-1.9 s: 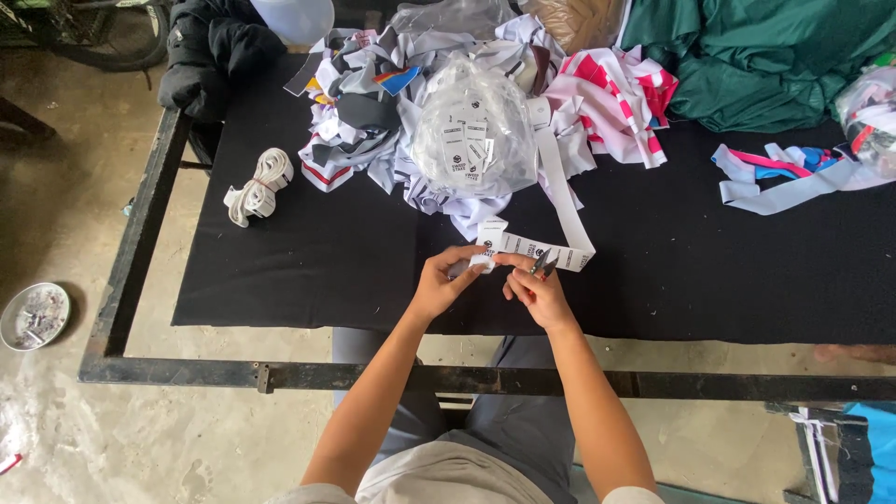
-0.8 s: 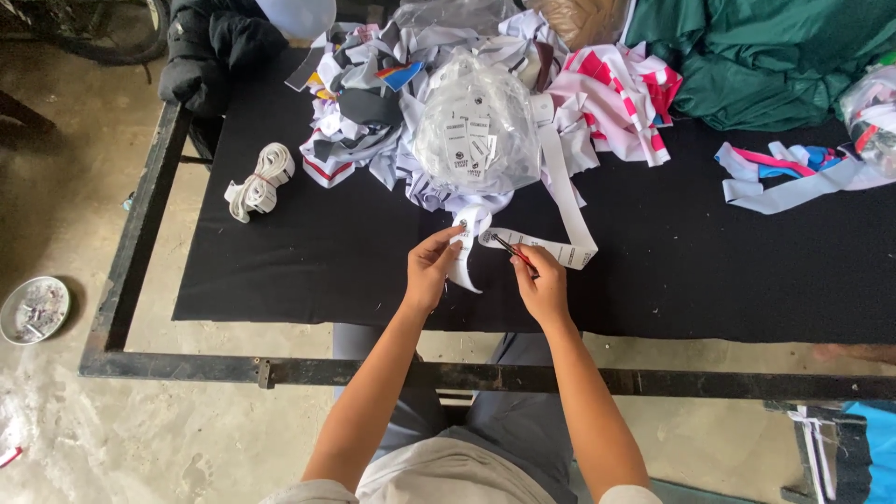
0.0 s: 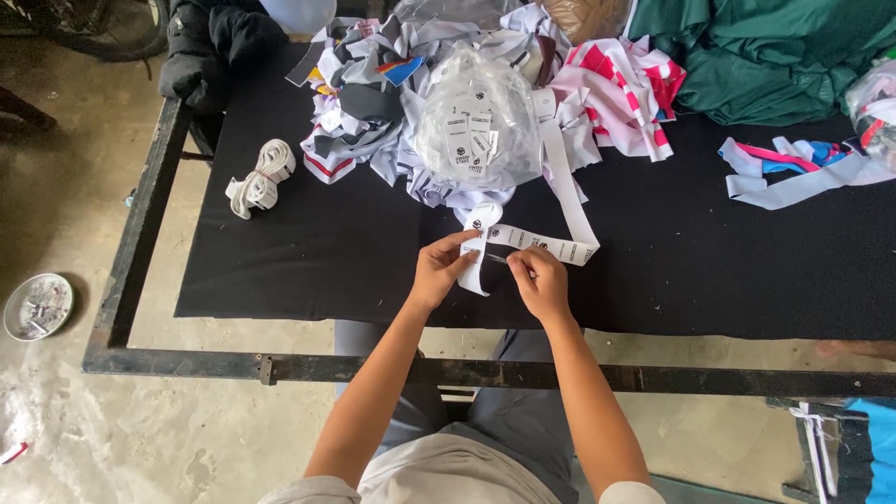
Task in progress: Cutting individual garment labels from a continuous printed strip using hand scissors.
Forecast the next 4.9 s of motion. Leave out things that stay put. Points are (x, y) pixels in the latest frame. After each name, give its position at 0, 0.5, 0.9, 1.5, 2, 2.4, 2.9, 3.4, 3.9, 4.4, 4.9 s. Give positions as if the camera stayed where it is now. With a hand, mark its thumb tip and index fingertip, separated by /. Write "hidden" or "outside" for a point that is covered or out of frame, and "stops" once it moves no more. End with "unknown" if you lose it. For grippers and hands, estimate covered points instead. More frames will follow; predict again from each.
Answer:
left hand: (477, 254)/(477, 231) (480, 261)/(477, 234) (478, 259)/(477, 233) (479, 258)/(479, 229) (490, 273)/(491, 240) stops

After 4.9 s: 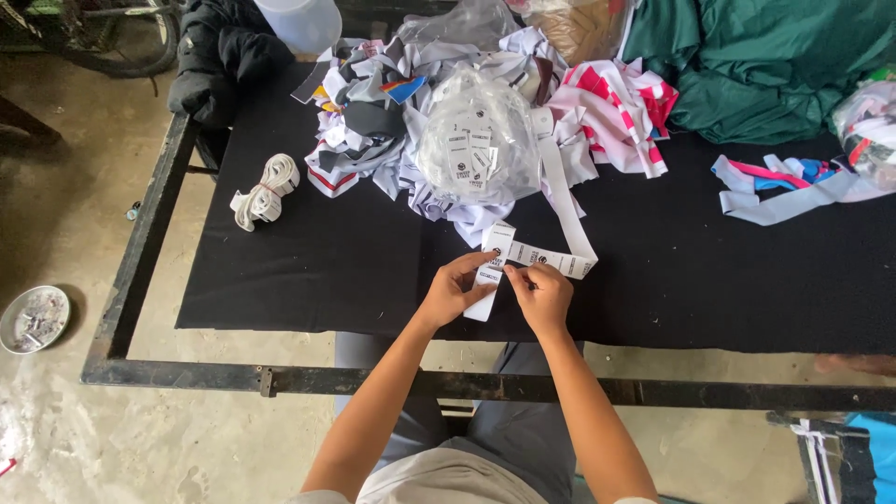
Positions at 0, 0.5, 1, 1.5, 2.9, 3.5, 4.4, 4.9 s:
red and green thread snips: (505, 270) (505, 270) (506, 272) (507, 273) (515, 270) (515, 268) (531, 268) (555, 258)
single white garment label: hidden hidden hidden hidden (482, 291) (487, 301) (490, 311) (487, 297)
right hand: (506, 266)/(518, 284) (506, 267)/(519, 286) (506, 268)/(518, 285) (504, 268)/(516, 285) (518, 263)/(523, 281) (508, 265)/(516, 285) (512, 265)/(525, 286) (538, 256)/(540, 268)

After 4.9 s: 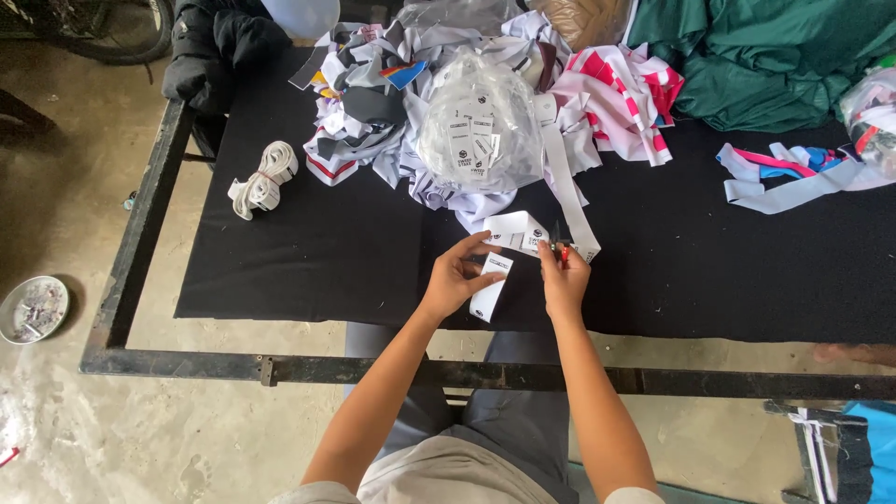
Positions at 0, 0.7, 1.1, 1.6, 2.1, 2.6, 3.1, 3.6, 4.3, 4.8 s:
red and green thread snips: (559, 248) (527, 262) (529, 263) (527, 263) (527, 260) (533, 266) (534, 262) (525, 266) stops
left hand: (500, 280)/(488, 233) (506, 280)/(504, 255) (495, 261)/(498, 262) (476, 250)/(483, 253) (489, 258)/(493, 263) (490, 260)/(498, 266) (489, 263)/(492, 259) (484, 258)/(490, 253) stops
right hand: (541, 246)/(543, 258) (503, 264)/(507, 267) (501, 264)/(505, 268) (503, 264)/(506, 268) (503, 262)/(506, 265) (538, 248)/(520, 273) (542, 247)/(526, 273) (539, 259)/(509, 268) (500, 276)/(508, 281) (499, 276)/(510, 282)

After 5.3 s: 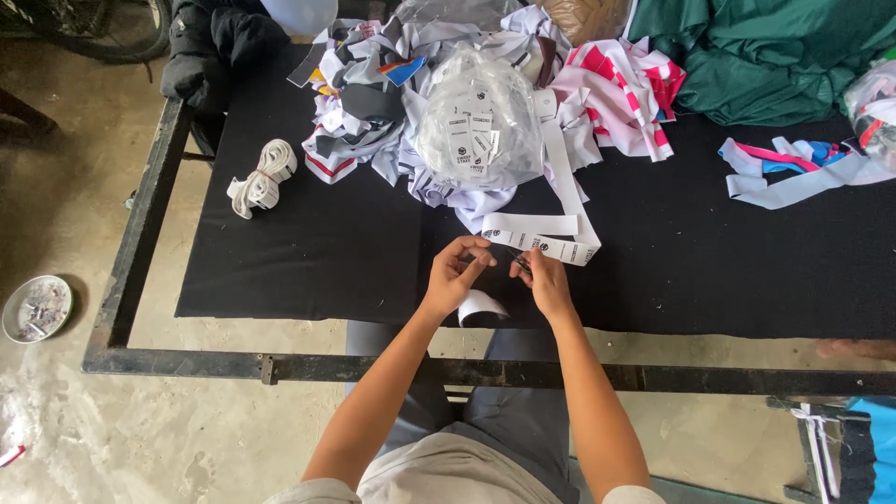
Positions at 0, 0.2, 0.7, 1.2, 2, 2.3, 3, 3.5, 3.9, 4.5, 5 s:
red and green thread snips: (522, 262) (524, 263) (502, 263) (530, 250) (540, 252) (540, 256) (518, 273) (513, 282) stops
left hand: (486, 256)/(489, 244) (486, 256)/(487, 243) (471, 252)/(470, 244) (479, 250)/(474, 239) (497, 258)/(500, 259) (497, 264)/(500, 265) (478, 252)/(487, 257) (486, 258)/(493, 261) stops
right hand: (534, 245)/(510, 275) (532, 248)/(517, 275) (496, 273)/(487, 271) (500, 274)/(502, 250) (507, 270)/(513, 257) (507, 273)/(514, 261) (520, 257)/(520, 291) (510, 257)/(508, 297) (508, 258)/(505, 297) (509, 255)/(509, 297) (513, 257)/(513, 298)

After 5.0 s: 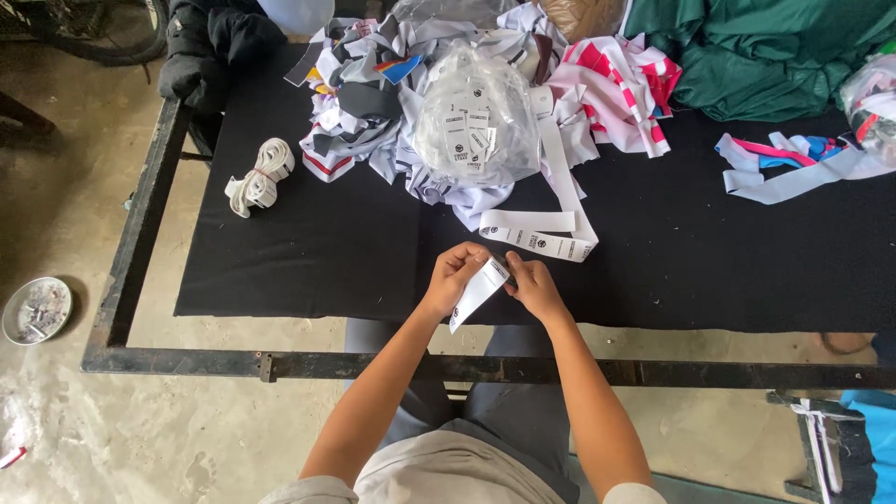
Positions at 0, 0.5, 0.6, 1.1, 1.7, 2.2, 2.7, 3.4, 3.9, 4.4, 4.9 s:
red and green thread snips: (508, 272) (504, 270) (508, 271) (509, 273) (506, 270) (503, 267) (497, 264) (513, 266) (504, 261) (506, 185) (478, 105)
single white garment label: (479, 291) (477, 292) (480, 291) (480, 292) (481, 292) (480, 292) (480, 291) (478, 291) (474, 289) (478, 230) (482, 137)
left hand: (484, 254)/(492, 259) (483, 253)/(491, 258) (483, 254)/(491, 259) (489, 257)/(494, 260) (487, 256)/(493, 259) (486, 255)/(492, 257) (486, 254)/(491, 256) (482, 249)/(490, 252) (470, 245)/(478, 246) (445, 233)/(460, 253) (447, 226)/(466, 246)
right hand: (510, 253)/(511, 293) (506, 251)/(513, 294) (508, 250)/(514, 294) (502, 250)/(508, 291) (502, 255)/(510, 292) (503, 257)/(512, 293) (502, 257)/(514, 292) (490, 279)/(507, 281) (483, 269)/(499, 273) (494, 199)/(504, 190) (492, 117)/(484, 108)

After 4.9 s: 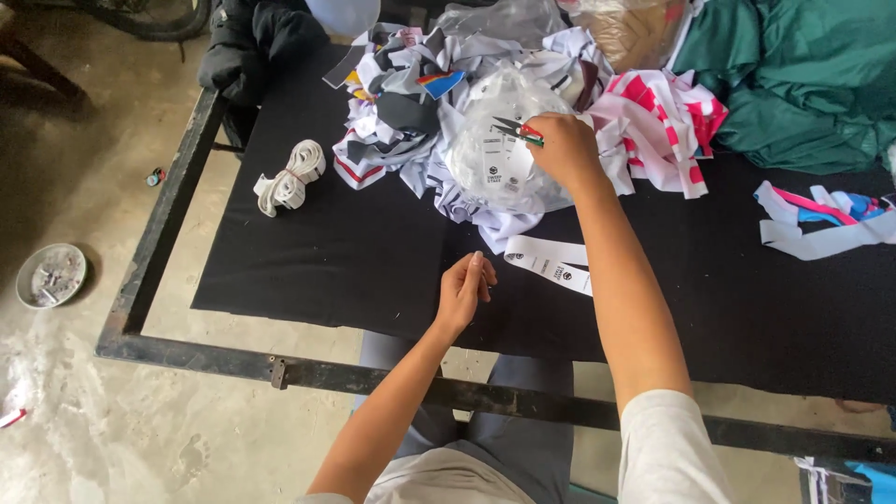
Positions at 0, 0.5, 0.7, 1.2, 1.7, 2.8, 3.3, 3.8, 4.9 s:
red and green thread snips: (519, 132) (656, 226) (720, 270) (609, 296) (558, 289) (559, 287) (560, 286) (567, 284) (594, 279)
long white printed label strip: (570, 270) (570, 270) (602, 280) (608, 278) (613, 292) (613, 287) stops
left hand: (477, 254)/(493, 276) (501, 271)/(496, 264) (553, 282)/(557, 268) (543, 267)/(553, 259) (537, 279)/(538, 278) (528, 277)/(523, 286) (527, 278)/(522, 288) (521, 273)/(523, 280) (512, 268)/(514, 273)
right hand: (532, 145)/(525, 136) (649, 207)/(649, 199) (692, 259)/(687, 250) (612, 280)/(606, 268) (545, 274)/(546, 264) (536, 280)/(536, 276) (538, 278)/(537, 276) (542, 276)/(539, 275) (573, 271)/(567, 281)

